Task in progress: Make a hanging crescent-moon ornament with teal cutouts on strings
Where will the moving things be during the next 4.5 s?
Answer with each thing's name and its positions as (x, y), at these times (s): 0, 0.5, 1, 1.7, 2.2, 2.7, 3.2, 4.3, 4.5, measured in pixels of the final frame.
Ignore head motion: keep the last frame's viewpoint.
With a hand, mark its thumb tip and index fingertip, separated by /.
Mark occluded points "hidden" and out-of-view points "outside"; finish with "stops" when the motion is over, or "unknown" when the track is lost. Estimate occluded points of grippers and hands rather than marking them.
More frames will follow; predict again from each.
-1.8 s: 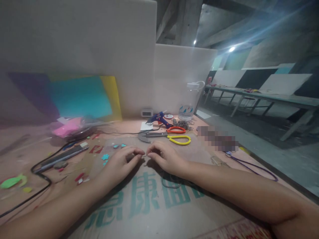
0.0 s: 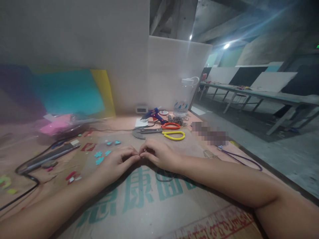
left hand: (141, 155)/(139, 163) (140, 156)/(136, 160) (139, 156)/(134, 160) (139, 157)/(135, 160) (139, 156)/(134, 159) (139, 156)/(135, 158) (139, 152)/(139, 161) (140, 156)/(138, 157) (135, 149)/(138, 152)
right hand: (141, 154)/(141, 155) (142, 152)/(141, 154) (142, 155)/(140, 154) (141, 153)/(141, 157) (140, 158)/(135, 146) (142, 154)/(140, 155) (143, 151)/(142, 153) stops

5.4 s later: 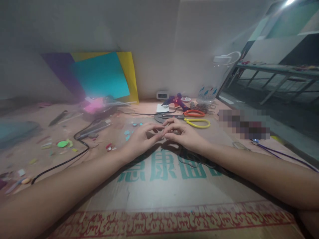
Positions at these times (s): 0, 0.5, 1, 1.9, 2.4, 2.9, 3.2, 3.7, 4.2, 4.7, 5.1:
scissors with red and yellow handles: (183, 118) (183, 118) (183, 118) (183, 118) (184, 117) (192, 111) (185, 122) (182, 123) (180, 126) stops
long gray string: (193, 163) (200, 164) (200, 164) (203, 158) (209, 157) (207, 157) (204, 156) stops
small teal cutout: (163, 133) (162, 133) (162, 132) (160, 128) (157, 126) (156, 123) (154, 120) (154, 119) (154, 120) hidden hidden
left hand: (163, 135)/(165, 131) (164, 139)/(165, 134) (163, 135)/(161, 138) (161, 129)/(158, 134) (159, 127)/(156, 131) (157, 124)/(154, 129) (154, 122)/(153, 126) (152, 122)/(152, 125) (152, 125)/(153, 125) (153, 131)/(156, 127) (153, 130)/(156, 128)
right hand: (165, 135)/(164, 137) (163, 136)/(164, 139) (161, 139)/(164, 144) (176, 121)/(173, 120) (191, 122)/(182, 113) (189, 118)/(188, 109) (180, 127)/(182, 117) (179, 131)/(180, 120) (178, 133)/(176, 121) (178, 135)/(175, 124) (177, 136)/(177, 127)

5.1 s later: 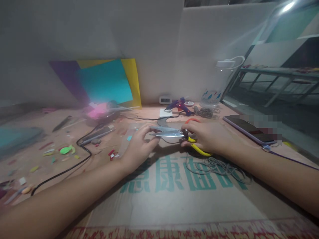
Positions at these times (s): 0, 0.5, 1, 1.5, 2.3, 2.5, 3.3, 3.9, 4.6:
scissors with red and yellow handles: (184, 134) (185, 135) (191, 125) (194, 119) (196, 121) stops
gray crescent moon cutout: (161, 121) (161, 121) (161, 121) (161, 121) (161, 122) (160, 118) (149, 121) (139, 123) (142, 121)
long gray string: (212, 167) (213, 166) (213, 166) (216, 166) (213, 165) (209, 167) (189, 158) (198, 161) (202, 169)
small teal cutout: hidden hidden (160, 127) (162, 130) (171, 144) (172, 144) hidden hidden (172, 146)
left hand: (157, 136)/(160, 134) (158, 132)/(161, 132) (158, 131)/(158, 134) (160, 133)/(160, 136) (169, 146)/(168, 149) (169, 150)/(170, 151) (172, 151)/(172, 149) (171, 150)/(172, 150) (171, 152)/(172, 152)
right hand: (182, 142)/(182, 133) (183, 142)/(183, 133) (185, 131)/(188, 121) (198, 125)/(194, 118) (169, 129)/(168, 123) (156, 125)/(161, 118) unknown

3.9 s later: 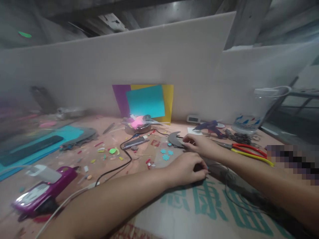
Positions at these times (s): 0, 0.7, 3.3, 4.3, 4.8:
gray crescent moon cutout: (174, 139) (173, 137) (189, 142) stops
long gray string: (243, 193) (250, 204) (219, 183) (243, 197) (242, 196)
small teal cutout: hidden (208, 169) (204, 153) (202, 155) (200, 155)
left hand: (207, 173)/(207, 172) (209, 175)/(208, 175) (204, 157)/(202, 157) (201, 154)/(200, 159) (197, 155)/(199, 155)
right hand: (186, 142)/(185, 142) (173, 144)/(176, 136) (208, 158)/(202, 153) (206, 159)/(206, 162) (209, 158)/(208, 161)

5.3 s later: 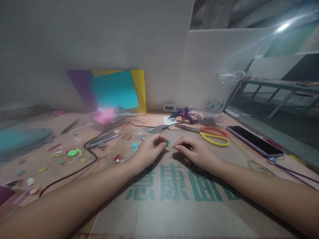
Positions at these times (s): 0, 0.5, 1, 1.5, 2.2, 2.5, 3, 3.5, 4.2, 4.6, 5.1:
left hand: (165, 142)/(168, 143) (168, 141)/(171, 148) (172, 145)/(170, 157) (173, 150)/(171, 156) (173, 152)/(170, 155) (173, 151)/(170, 154) (173, 152)/(170, 155) (173, 152)/(171, 154) (168, 146)/(172, 149) (166, 139)/(167, 148) (172, 145)/(170, 152)
right hand: (176, 146)/(175, 150) (175, 146)/(174, 149) (175, 147)/(173, 151) (175, 147)/(174, 151) (175, 148)/(176, 152) (174, 151)/(172, 147) (176, 148)/(176, 152) (175, 148)/(176, 152) (180, 141)/(179, 144) (180, 143)/(179, 145) (181, 145)/(180, 147)

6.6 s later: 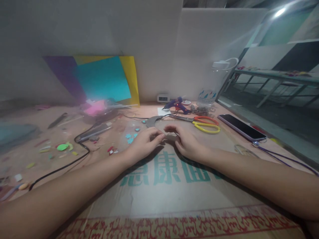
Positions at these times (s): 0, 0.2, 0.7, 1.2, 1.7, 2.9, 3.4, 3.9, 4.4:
long gray string: (193, 161) (193, 161) (193, 167) (193, 167) (193, 163) (193, 161) (193, 162) (212, 155) (212, 155)
left hand: (165, 135)/(164, 140) (165, 135)/(164, 140) (164, 138)/(165, 139) (166, 140)/(166, 143) (166, 142)/(166, 145) (163, 134)/(164, 131) (161, 134)/(163, 133) (163, 134)/(160, 137) (161, 133)/(159, 136)
right hand: (173, 139)/(166, 130) (173, 139)/(164, 127) (172, 145)/(161, 128) (170, 146)/(161, 128) (171, 140)/(161, 133) (169, 136)/(170, 138) (166, 142)/(167, 144) (187, 114)/(189, 118) (185, 111)/(186, 108)

